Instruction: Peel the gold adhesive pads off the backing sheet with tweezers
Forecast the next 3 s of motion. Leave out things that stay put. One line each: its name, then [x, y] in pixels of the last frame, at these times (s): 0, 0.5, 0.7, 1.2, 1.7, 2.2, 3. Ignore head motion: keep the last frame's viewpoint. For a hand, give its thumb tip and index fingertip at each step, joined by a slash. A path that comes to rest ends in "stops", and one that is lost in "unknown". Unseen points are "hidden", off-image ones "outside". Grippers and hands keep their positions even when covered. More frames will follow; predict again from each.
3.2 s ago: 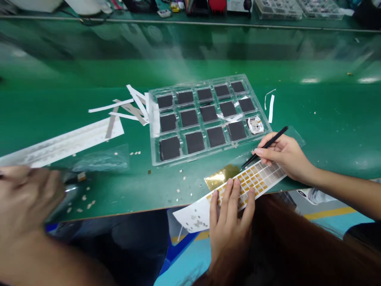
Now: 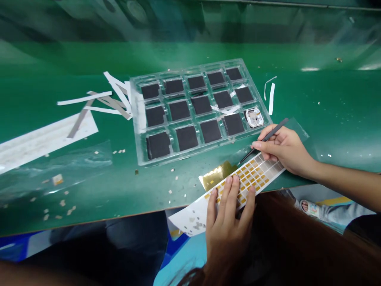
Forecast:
black tweezers: [263, 142] [258, 144] [260, 142] [260, 140] [270, 156] stops
left hand: [245, 206]/[253, 191] [245, 206]/[253, 192] [246, 206]/[253, 191] [247, 205]/[253, 190] [250, 202]/[257, 184] [249, 202]/[257, 185] [248, 201]/[247, 190]
right hand: [250, 148]/[260, 141] [246, 149]/[254, 143] [249, 146]/[257, 142] [252, 141]/[262, 138] [259, 168]/[271, 153] stops

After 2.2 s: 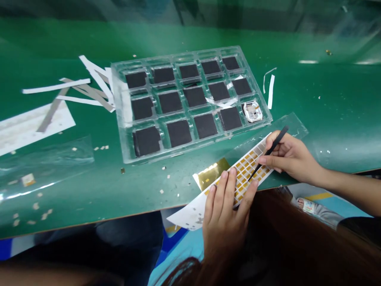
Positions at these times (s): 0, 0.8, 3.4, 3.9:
black tweezers: [268, 154] [269, 154] [322, 143] [281, 138]
white backing sheet with gold pads: [221, 186] [222, 185] [122, 158] [221, 196]
left hand: [247, 200]/[255, 183] [245, 199]/[244, 188] [128, 171]/[122, 163] [239, 202]/[240, 186]
right hand: [257, 164]/[270, 150] [257, 165]/[271, 151] [320, 138]/[321, 141] [276, 140]/[275, 137]

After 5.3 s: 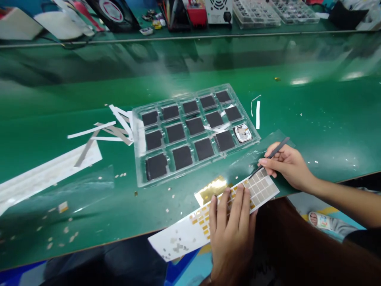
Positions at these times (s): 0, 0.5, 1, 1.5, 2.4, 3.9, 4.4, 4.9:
black tweezers: [269, 157] [265, 158] [265, 157] [269, 152] [251, 161] [258, 159] [257, 158] [255, 157]
white backing sheet with gold pads: [215, 214] [216, 213] [216, 212] [215, 214] [233, 214] [245, 198] [241, 203] [237, 209]
left hand: [252, 208]/[249, 190] [251, 209]/[250, 189] [250, 209]/[248, 191] [253, 209]/[248, 194] [245, 218]/[247, 199] [247, 210]/[251, 197] unknown
right hand: [258, 163]/[268, 158] [255, 162]/[264, 158] [255, 163]/[263, 157] [262, 154]/[269, 151] [241, 163]/[249, 158] [244, 170]/[249, 155] unknown

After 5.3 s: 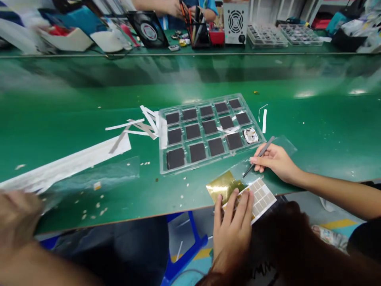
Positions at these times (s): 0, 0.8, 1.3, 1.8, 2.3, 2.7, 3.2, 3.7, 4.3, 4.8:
black tweezers: [259, 156] [264, 157] [264, 159] [263, 159] [263, 159] [263, 159] [263, 159] [258, 159] [259, 159] [271, 158]
left hand: [250, 214]/[252, 196] [250, 212]/[255, 195] [249, 210]/[254, 195] [250, 210]/[254, 195] [248, 211]/[252, 192] [250, 212]/[252, 193] [249, 210]/[251, 189] [248, 210]/[251, 190] [248, 209]/[251, 190] [251, 206]/[256, 193]
right hand: [248, 162]/[255, 157] [256, 161]/[261, 153] [255, 163]/[263, 155] [255, 163]/[263, 156] [255, 163]/[263, 155] [254, 165]/[262, 155] [254, 166]/[263, 155] [249, 164]/[259, 153] [253, 159]/[262, 152] [262, 165]/[271, 155]

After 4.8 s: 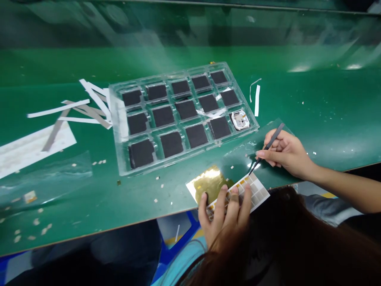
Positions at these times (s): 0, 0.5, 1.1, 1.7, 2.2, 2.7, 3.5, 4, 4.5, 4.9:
black tweezers: [266, 149] [265, 148] [271, 145] [250, 152] [264, 143] [270, 146] [271, 146] [271, 145] [258, 155] [258, 154]
right hand: [255, 157]/[266, 144] [254, 158]/[266, 145] [261, 149]/[273, 138] [238, 163]/[251, 147] [255, 149]/[264, 136] [260, 155]/[273, 140] [260, 155]/[273, 142] [260, 151]/[269, 141] [248, 165]/[258, 151] [249, 163]/[260, 150]

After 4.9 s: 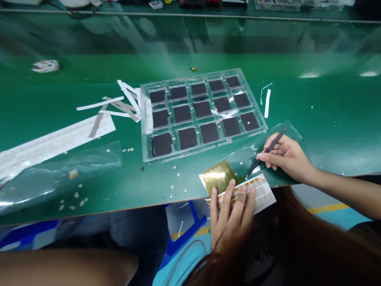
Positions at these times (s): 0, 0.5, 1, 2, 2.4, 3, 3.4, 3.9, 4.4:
white backing sheet with gold pads: [234, 202] [234, 202] [235, 201] [235, 200] [233, 195] [235, 192] stops
left hand: [248, 205]/[254, 192] [247, 207]/[255, 193] [247, 206]/[254, 193] [252, 207]/[255, 191] [258, 204]/[252, 185] [249, 201]/[250, 190] stops
right hand: [257, 159]/[268, 148] [252, 158]/[263, 147] [250, 161]/[260, 149] [254, 153]/[265, 146] [259, 155]/[269, 147] [254, 160]/[264, 152] stops

